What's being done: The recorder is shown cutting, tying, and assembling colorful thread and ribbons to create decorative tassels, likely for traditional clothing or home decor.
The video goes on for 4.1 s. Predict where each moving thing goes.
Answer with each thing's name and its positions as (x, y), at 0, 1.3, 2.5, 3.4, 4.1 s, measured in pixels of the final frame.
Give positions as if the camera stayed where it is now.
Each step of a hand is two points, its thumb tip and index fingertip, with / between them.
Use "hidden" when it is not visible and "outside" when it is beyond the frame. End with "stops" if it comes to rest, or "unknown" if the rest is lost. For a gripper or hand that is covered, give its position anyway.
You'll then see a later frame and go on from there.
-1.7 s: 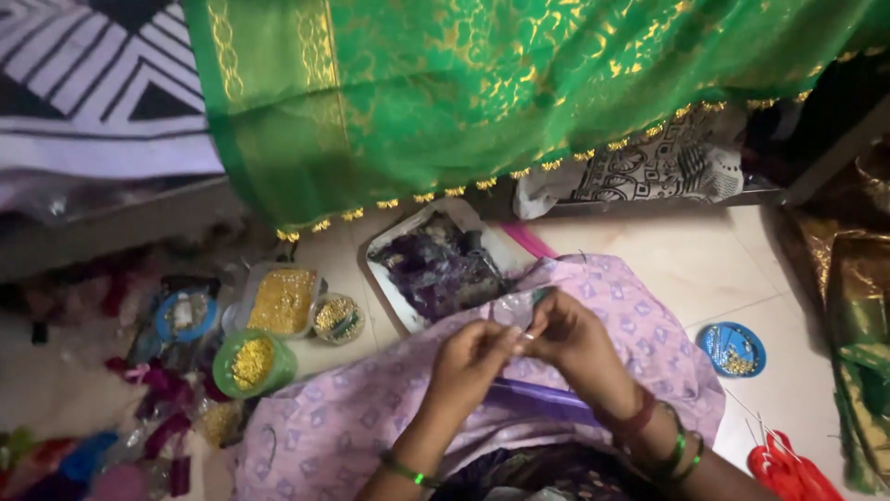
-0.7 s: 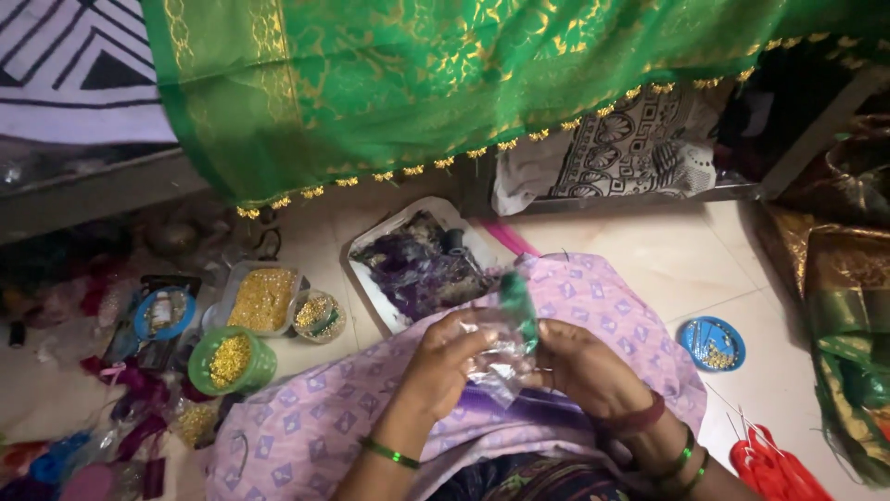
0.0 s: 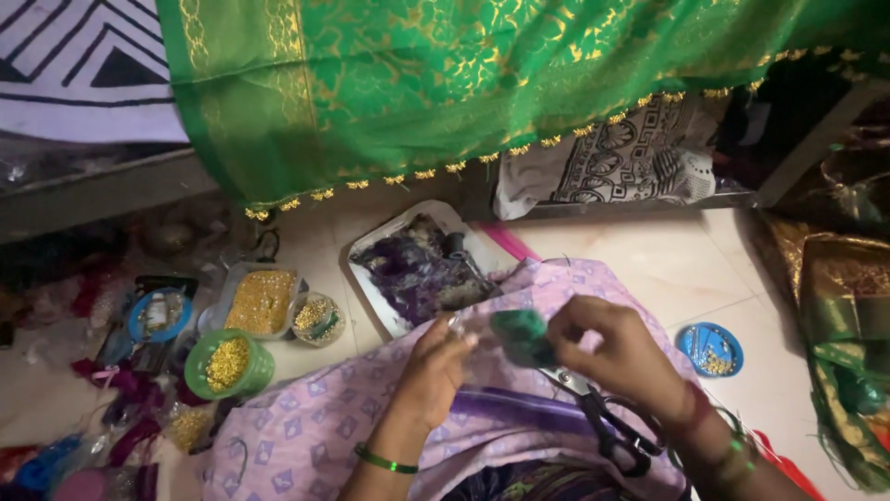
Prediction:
clear plastic wrapper: (495, 351) (614, 229) (28, 243) hidden hidden
thick green thread skein: (521, 337) (524, 339) hidden (475, 345) (486, 357)
left hand: (474, 342)/(478, 331) (510, 371)/(514, 383) (468, 379)/(464, 359) (442, 345)/(460, 357) (484, 350)/(479, 332)
right hand: (557, 346)/(553, 339) (673, 201)/(672, 194) (40, 341)/(51, 212) (500, 343)/(483, 315) (510, 363)/(505, 341)

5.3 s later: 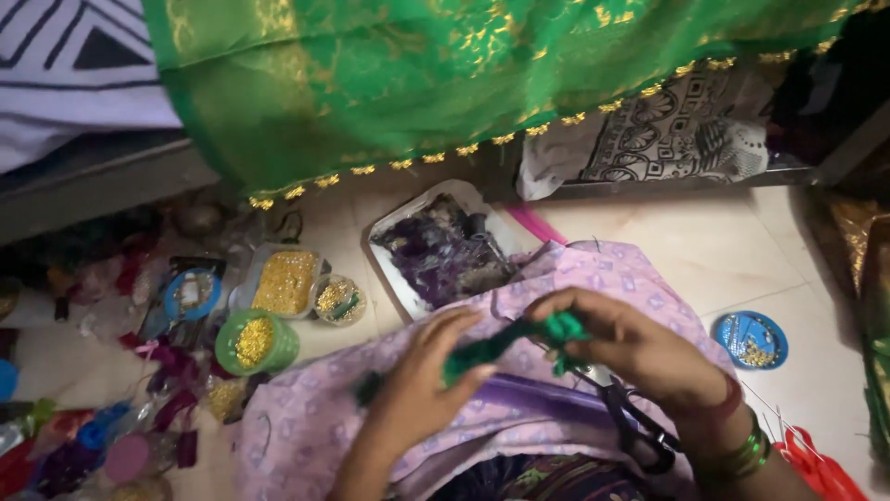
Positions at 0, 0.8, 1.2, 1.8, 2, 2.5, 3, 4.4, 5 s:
thick green thread skein: (494, 347) (512, 340) (501, 342) (577, 321) (572, 341) (553, 291) (537, 315) (563, 364) (561, 365)
purple comb: (556, 399) (556, 399) (556, 399) (556, 399) (556, 399) (563, 492) (698, 364) (750, 291) (708, 292)
left hand: (488, 378)/(478, 320) (511, 345)/(497, 297) (508, 344)/(494, 332) (516, 353)/(522, 365) (529, 376)/(519, 380) (557, 314)/(548, 319) (493, 319)/(480, 323) (516, 394)/(514, 402) (511, 398)/(504, 412)
right hand: (567, 355)/(536, 317) (545, 341)/(539, 317) (532, 360)/(529, 338) (692, 262)/(689, 257) (704, 294)/(725, 264) (585, 482)/(555, 448) (694, 399)/(673, 402) (734, 336)/(737, 323) (662, 373)/(654, 350)

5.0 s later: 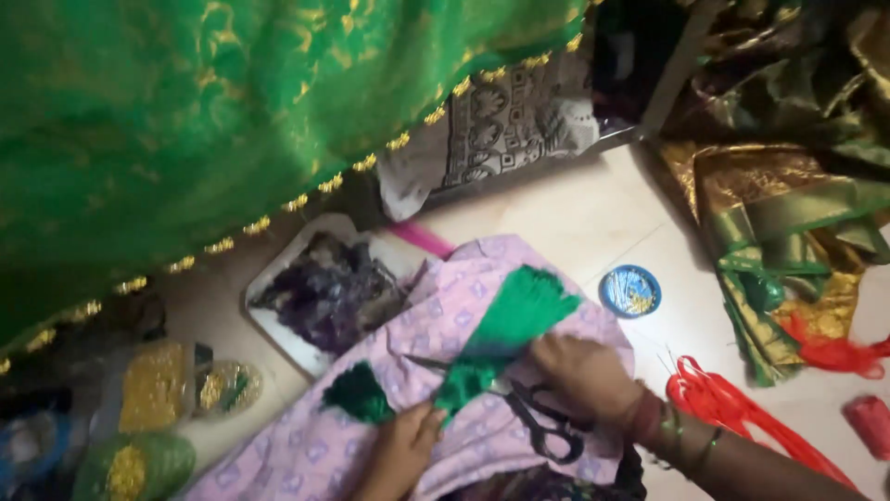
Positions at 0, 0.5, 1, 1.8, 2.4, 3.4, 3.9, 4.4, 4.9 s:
thick green thread skein: (477, 367) (485, 365) (467, 361) (462, 369) (556, 310) (499, 346) (512, 348) stops
purple comb: (588, 258) (560, 267) (534, 287) (637, 244) (708, 236) (679, 249) (538, 338) (536, 349) (570, 296)
left hand: (437, 417)/(434, 433) (438, 416)/(436, 426) (424, 422)/(424, 428) (406, 424)/(406, 428) (490, 223)/(539, 234) (421, 334)/(440, 350) (432, 331)/(452, 349) stops
right hand: (566, 347)/(554, 328) (578, 297)/(587, 285) (555, 332)/(554, 315) (641, 268)/(646, 269) (705, 270)/(695, 274) (610, 346)/(604, 328) (608, 327)/(607, 309) (604, 336)/(601, 321) (594, 319)/(601, 311)

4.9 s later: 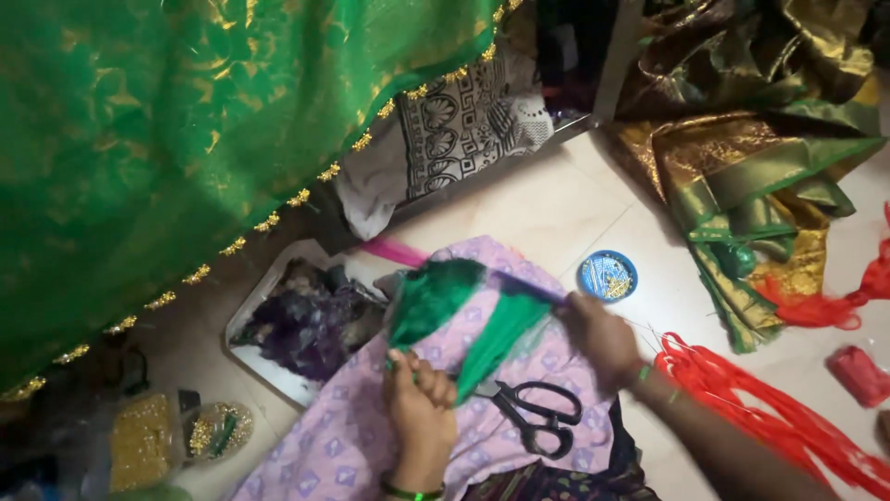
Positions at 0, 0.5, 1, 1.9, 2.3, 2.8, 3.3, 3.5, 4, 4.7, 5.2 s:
thick green thread skein: (484, 351) (484, 357) (482, 349) (481, 360) (470, 355) (421, 385) (335, 385) (329, 366) (307, 376) (358, 340) (377, 374)
purple comb: (535, 291) (578, 254) (538, 278) (520, 292) (481, 367) (525, 241) (501, 238) stops
left hand: (403, 351)/(426, 366) (392, 352)/(414, 370) (384, 358)/(407, 373) (383, 360)/(407, 375) (367, 362)/(393, 377) (380, 343)/(391, 372) (279, 331)/(257, 339) (270, 366)/(259, 350) (330, 340)/(324, 330) (345, 327)/(338, 325) (340, 368)/(345, 379)
right hand: (562, 310)/(567, 301) (599, 313)/(593, 299) (577, 310)/(576, 302) (553, 337)/(553, 323) (548, 342)/(549, 315) (536, 262)/(542, 256) (378, 343)/(370, 336) (404, 309)/(399, 312) (365, 343)/(341, 314) (483, 298)/(470, 283) (497, 303)/(494, 315)

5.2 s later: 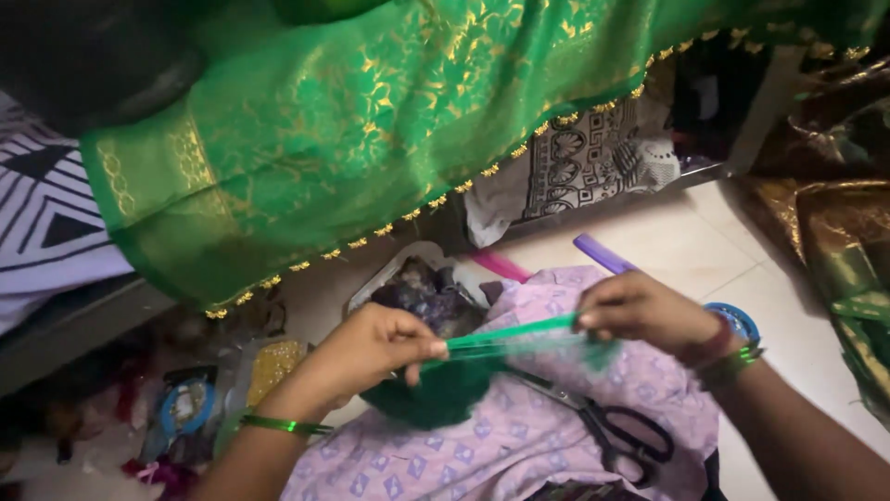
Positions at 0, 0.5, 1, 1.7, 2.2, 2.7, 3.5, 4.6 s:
thick green thread skein: (466, 362) (464, 350) (474, 343) (572, 291) hidden hidden (492, 344) (435, 336)
thin green thread bunch: hidden hidden hidden (304, 338) (194, 376) outside outside outside
left hand: (440, 346)/(441, 358) (469, 327)/(460, 357) (476, 272)/(484, 287) (261, 337)/(264, 337) (111, 388)/(128, 380) outside (451, 378)/(449, 375) (401, 308)/(404, 303)
right hand: (583, 322)/(578, 333) (507, 341)/(498, 333) (494, 322)/(488, 309) (714, 203)/(694, 218) unknown

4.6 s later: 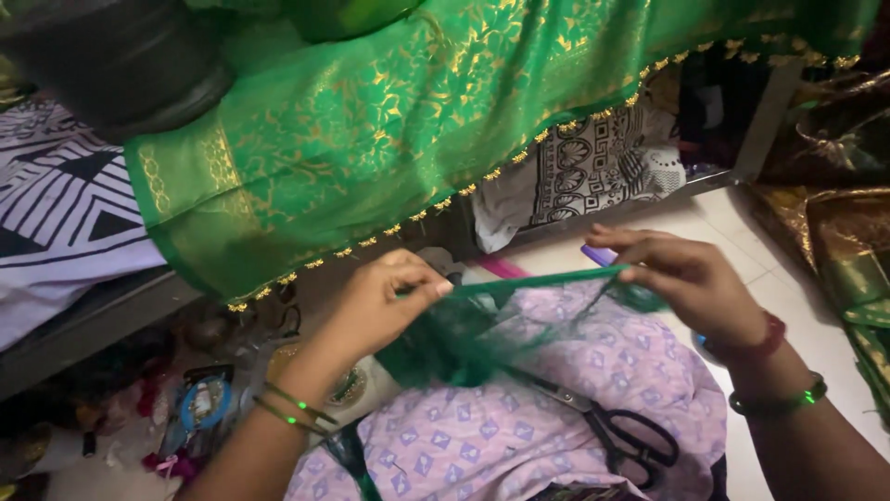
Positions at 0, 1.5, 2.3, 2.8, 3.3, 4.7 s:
thick green thread skein: (473, 320) (478, 346) (487, 317) (693, 282) hidden (492, 310)
thin green thread bunch: hidden hidden hidden (302, 350) (422, 435) (435, 422)
left hand: (442, 292)/(445, 287) (467, 315)/(460, 330) (412, 248)/(418, 262) (263, 328)/(265, 326) (460, 466)/(457, 476) (458, 266)/(455, 256)
right hand: (626, 283)/(607, 272) (537, 325)/(533, 328) (560, 319)/(553, 331) (845, 242)/(847, 272) unknown

